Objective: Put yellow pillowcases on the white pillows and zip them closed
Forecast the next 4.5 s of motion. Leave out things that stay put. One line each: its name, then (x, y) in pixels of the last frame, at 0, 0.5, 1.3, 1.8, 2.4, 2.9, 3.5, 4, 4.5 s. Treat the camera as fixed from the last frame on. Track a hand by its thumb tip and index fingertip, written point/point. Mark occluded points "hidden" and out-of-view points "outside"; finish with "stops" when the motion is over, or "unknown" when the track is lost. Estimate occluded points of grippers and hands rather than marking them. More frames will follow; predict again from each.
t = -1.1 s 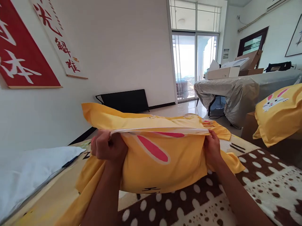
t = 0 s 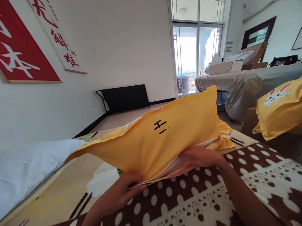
left hand: (146, 185)/(134, 193) (139, 198)/(127, 199) (138, 179)/(137, 183) (137, 185)/(136, 190) (133, 184)/(132, 188) (138, 182)/(138, 181) (134, 181)/(135, 186) (133, 182)/(133, 185) (145, 175)/(147, 176)
right hand: (186, 163)/(180, 159) (157, 205)/(150, 192) (155, 189)/(154, 193) (141, 183)/(144, 184) (143, 183)/(146, 188) (142, 181)/(145, 188) (148, 177)/(152, 184) (153, 173)/(157, 180) (151, 174)/(153, 181)

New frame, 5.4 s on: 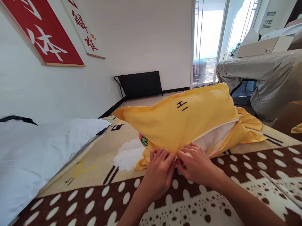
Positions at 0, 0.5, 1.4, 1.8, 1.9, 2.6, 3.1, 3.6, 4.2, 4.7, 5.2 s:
pillow in yellow bunny pillowcase: (185, 129) (184, 128) (191, 128) (193, 127) (192, 127) (189, 129) (187, 129) (187, 130) (188, 126) (185, 128) (185, 129)
left hand: (172, 162)/(173, 167) (171, 161)/(170, 168) (191, 157)/(194, 157) (200, 142)/(201, 145) (199, 142)/(200, 146) (198, 145)/(200, 150) (197, 146)/(199, 152) (195, 150)/(198, 155) (232, 134)/(233, 134) (227, 135)/(228, 136) (231, 137)/(231, 140)
right hand: (182, 159)/(185, 165) (190, 153)/(193, 158) (208, 153)/(211, 158) (209, 147)/(210, 151) (209, 144)/(210, 149) (215, 137)/(215, 141) (218, 134)/(218, 139) (231, 137)/(231, 142) (237, 137)/(237, 141) (239, 131)/(238, 134) (242, 130)/(242, 132)

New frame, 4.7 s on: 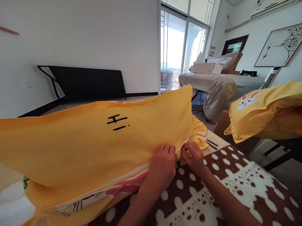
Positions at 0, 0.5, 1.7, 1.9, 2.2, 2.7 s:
pillow in yellow bunny pillowcase: (120, 154) (119, 157) (120, 160) (121, 163) (123, 165) (120, 163)
left hand: (172, 155)/(174, 157) (174, 159)/(175, 162) (174, 170)/(179, 170) stops
right hand: (184, 149)/(183, 152) (187, 146)/(187, 149) (193, 142)/(193, 145) (195, 141)/(195, 145) (193, 144)/(196, 147) (195, 148)/(194, 151)

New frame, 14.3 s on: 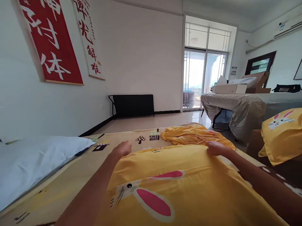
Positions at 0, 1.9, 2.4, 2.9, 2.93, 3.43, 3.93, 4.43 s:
pillow in yellow bunny pillowcase: (175, 185) (175, 196) (175, 191) (174, 192) (173, 192) (175, 194) (175, 191) (177, 198)
right hand: (208, 153)/(205, 152) (203, 152)/(202, 151) (196, 143)/(195, 141) (170, 156)/(172, 161) (171, 156)/(172, 160) (197, 149)/(196, 151) (212, 150)/(212, 147) (184, 174)/(179, 163)

